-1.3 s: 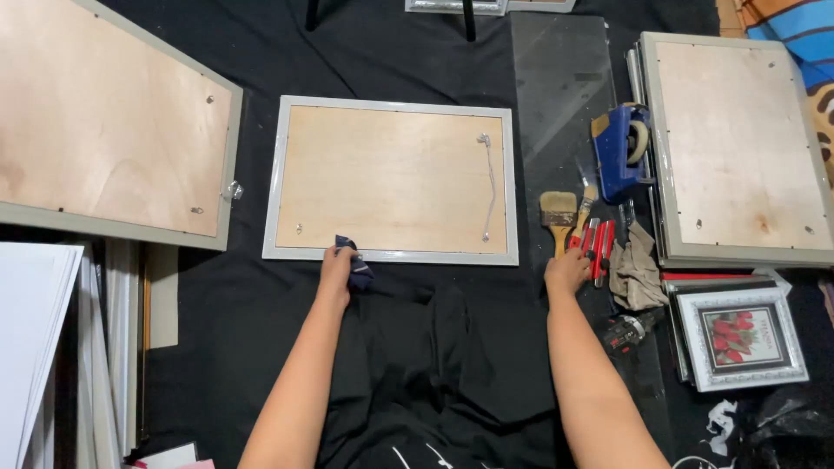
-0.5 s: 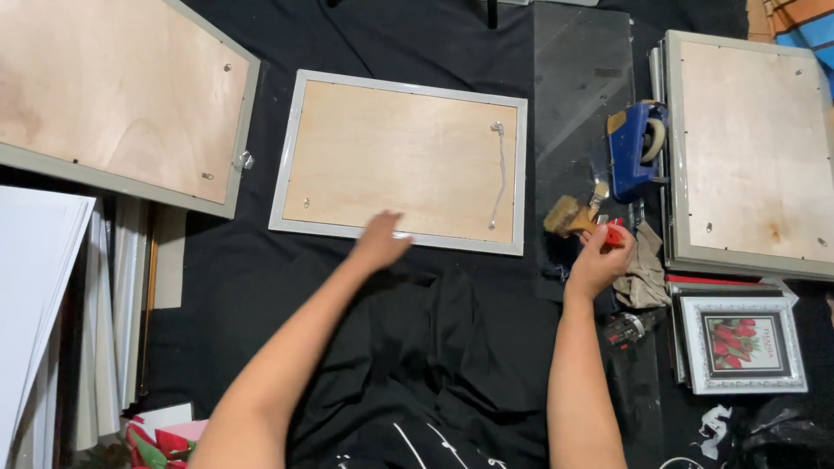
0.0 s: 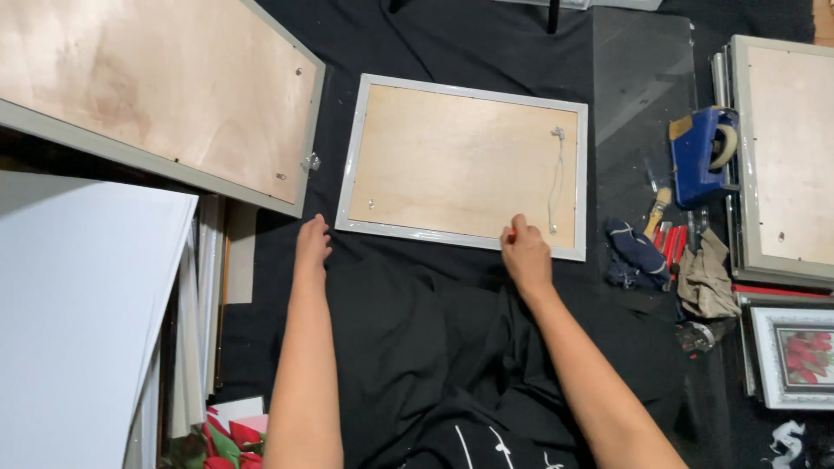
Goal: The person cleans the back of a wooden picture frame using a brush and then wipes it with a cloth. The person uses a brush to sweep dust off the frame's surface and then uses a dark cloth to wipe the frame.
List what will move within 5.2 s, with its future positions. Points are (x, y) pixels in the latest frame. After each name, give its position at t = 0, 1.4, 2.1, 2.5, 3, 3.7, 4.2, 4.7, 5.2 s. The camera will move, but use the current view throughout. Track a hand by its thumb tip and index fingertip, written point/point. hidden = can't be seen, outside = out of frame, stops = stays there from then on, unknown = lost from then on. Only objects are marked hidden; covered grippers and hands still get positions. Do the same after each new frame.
wide paintbrush with red-tipped wooden handle: (512, 236) (489, 188) (519, 174) (551, 166) (363, 115) (585, 132) (377, 97) (470, 90) (583, 113)
left hand: (320, 214)/(318, 220) (383, 246)/(325, 210) stops
right hand: (508, 230)/(515, 232) (489, 176)/(494, 181) (540, 161)/(539, 162) (552, 151)/(557, 156) (378, 101)/(377, 106) (586, 116)/(594, 118) (369, 88)/(379, 92) (485, 71)/(486, 73) (587, 94)/(592, 100)

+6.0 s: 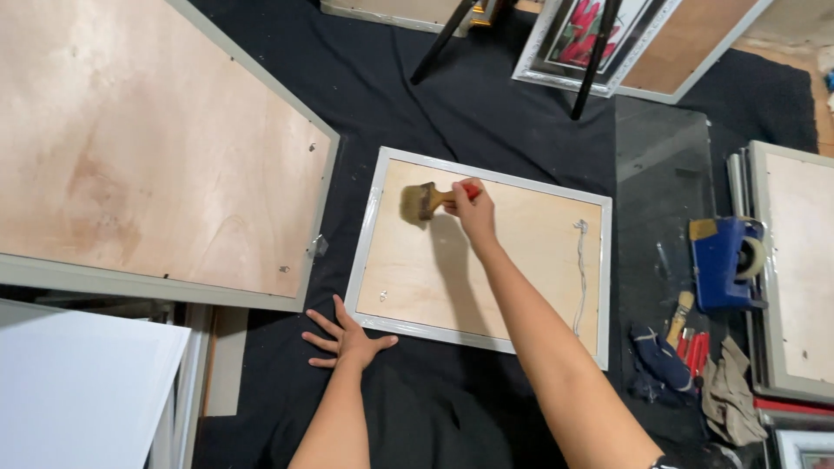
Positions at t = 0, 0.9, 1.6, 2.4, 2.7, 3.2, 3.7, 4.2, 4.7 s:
wide paintbrush with red-tipped wooden handle: (439, 198) (471, 241) (519, 260) (521, 289) (408, 278) (458, 285) (601, 331) (383, 305) (526, 335)
right hand: (457, 183)/(456, 186) (473, 235)/(481, 234) (537, 248)/(535, 249) (522, 280)/(528, 287) (399, 281)/(406, 281) (474, 275)/(475, 275) (610, 316)/(617, 321) (392, 293)/(397, 296) (536, 327)/(539, 325)

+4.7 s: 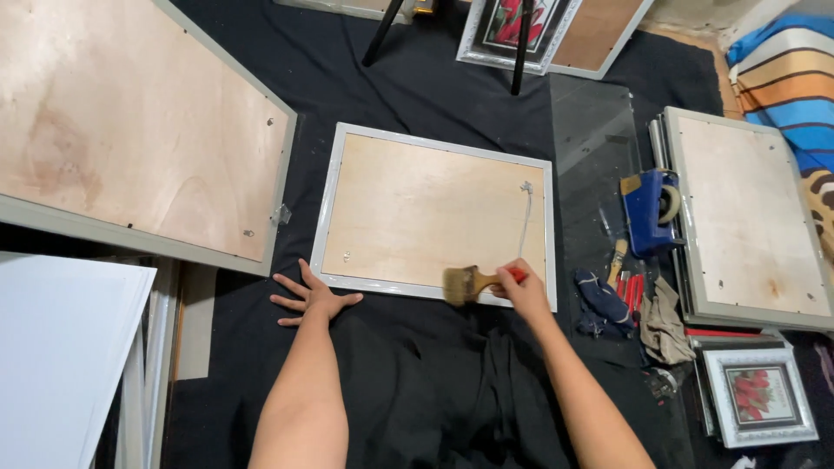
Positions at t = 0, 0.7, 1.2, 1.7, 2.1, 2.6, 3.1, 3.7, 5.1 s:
wide paintbrush with red-tipped wooden handle: (482, 280) (558, 281) (560, 274) (573, 296) (571, 299) (517, 289) (388, 275) (399, 284) (335, 270)
left hand: (361, 302)/(299, 261) (406, 304)/(379, 257) (417, 332)/(409, 285) (426, 330)/(411, 289) (375, 271)/(354, 258) (354, 275)/(340, 271) (297, 285)/(291, 280) (290, 288)/(284, 281) (308, 291)/(301, 288)
right hand: (490, 271)/(494, 271) (587, 291)/(586, 292) (589, 287)/(585, 289) (585, 289)/(586, 289) (574, 289)/(579, 289) (521, 282)/(524, 283) (386, 267)/(398, 269) (401, 275)/(409, 272) (335, 261)/(340, 256)

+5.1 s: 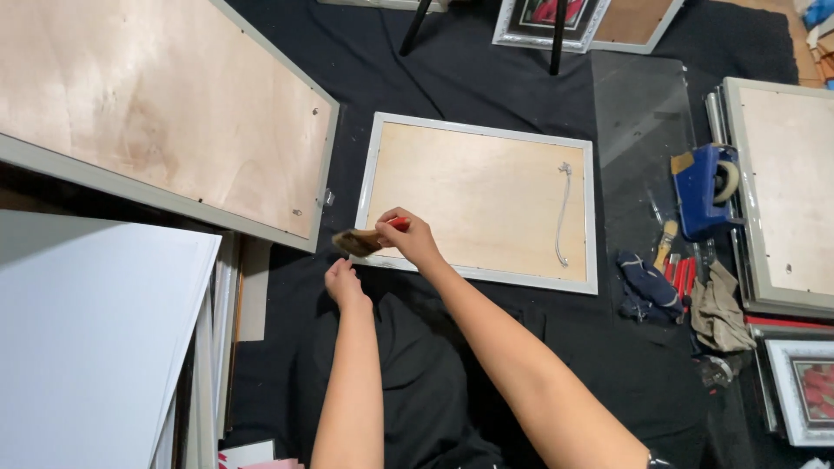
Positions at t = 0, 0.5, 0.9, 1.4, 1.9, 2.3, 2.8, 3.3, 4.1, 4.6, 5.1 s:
wide paintbrush with red-tipped wooden handle: (371, 237) (518, 258) (569, 257) (604, 257) (601, 135) (596, 197) (622, 239) (613, 213) (497, 120) (385, 95) (391, 171)
left hand: (348, 262)/(342, 260) (354, 250)/(347, 244) (420, 257)/(407, 241) (468, 301)/(452, 245) (471, 296)/(448, 247) (471, 295)/(448, 244) (468, 291)/(446, 248) (388, 245)/(353, 236) (368, 226)/(352, 231) (344, 214)/(351, 229) (337, 213)/(348, 228)
right hand: (371, 228)/(375, 224) (523, 249)/(526, 247) (581, 246)/(583, 245) (611, 249)/(612, 249) (615, 127)/(612, 130) (599, 189)/(600, 195) (631, 232)/(628, 233) (618, 199)/(616, 201) (497, 111)/(505, 116) (395, 80)/(393, 88) (398, 161)/(401, 169)

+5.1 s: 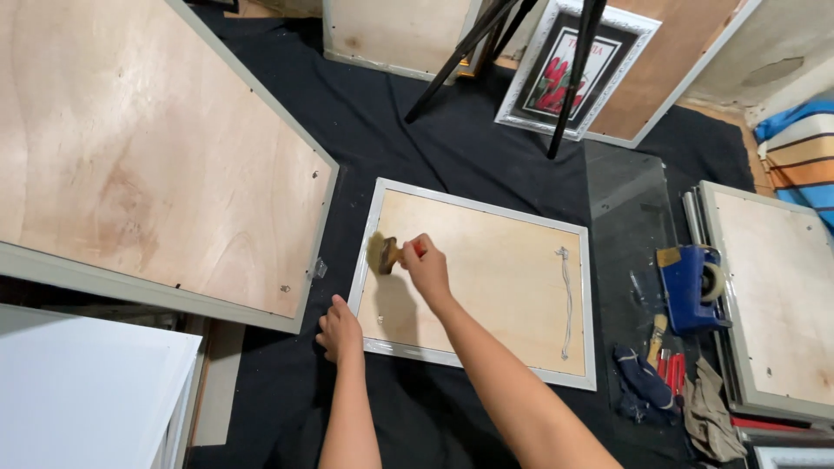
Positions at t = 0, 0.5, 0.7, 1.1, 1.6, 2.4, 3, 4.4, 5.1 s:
wide paintbrush with red-tipped wooden handle: (397, 254) (397, 352) (403, 351) (477, 337) (581, 342) (457, 299) (593, 307) (568, 249) (425, 195)
left hand: (332, 295)/(340, 308) (316, 314)/(322, 319) (324, 321)/(328, 324) (355, 330)/(345, 332) (366, 325)/(360, 328) (384, 312)/(366, 308) (425, 332)/(385, 315) (418, 353)/(378, 307) (418, 353)/(374, 308)
right hand: (406, 245)/(407, 252) (406, 334)/(405, 341) (414, 339)/(409, 341) (497, 328)/(494, 326) (588, 326)/(590, 331) (474, 288)/(472, 290) (594, 293)/(600, 298) (567, 239)/(574, 243) (441, 181)/(440, 189)

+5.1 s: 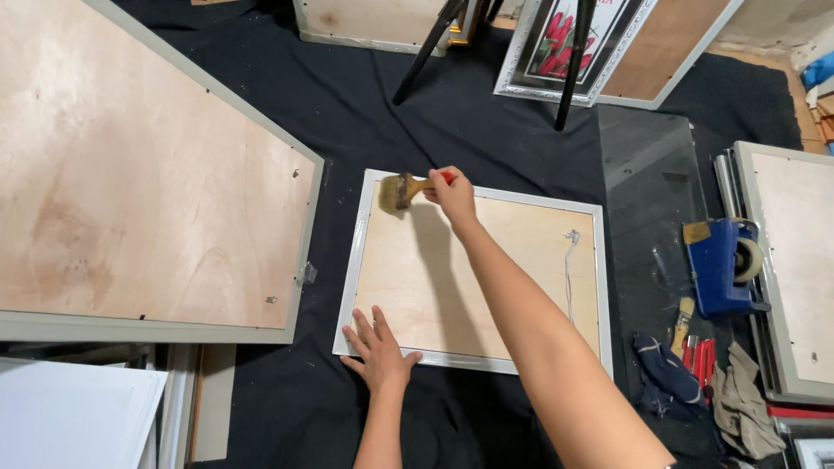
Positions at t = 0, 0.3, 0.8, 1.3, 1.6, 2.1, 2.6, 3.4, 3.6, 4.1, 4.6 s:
wide paintbrush with red-tipped wooden handle: (416, 186) (537, 204) (602, 219) (612, 314) (633, 391) (509, 361) (368, 342) (660, 375) (641, 377) (593, 335) (603, 345)
left hand: (420, 354)/(371, 310) (417, 353)/(370, 309) (415, 352)/(370, 308) (415, 352)/(375, 316) (391, 336)/(359, 318) (316, 357)/(321, 348) (320, 344)/(321, 341) (330, 343)/(324, 340) (330, 343)/(323, 341) (334, 350)/(322, 336) (338, 358)/(307, 340)
right hand: (432, 170)/(432, 178) (558, 187)/(560, 193) (606, 207)/(615, 222) (616, 312)/(617, 313) (641, 371)/(644, 376) (508, 352)/(517, 353) (376, 331)/(377, 333) (666, 366)/(666, 368) (666, 373)/(662, 375) (625, 365)/(623, 356) (605, 373)/(604, 357)

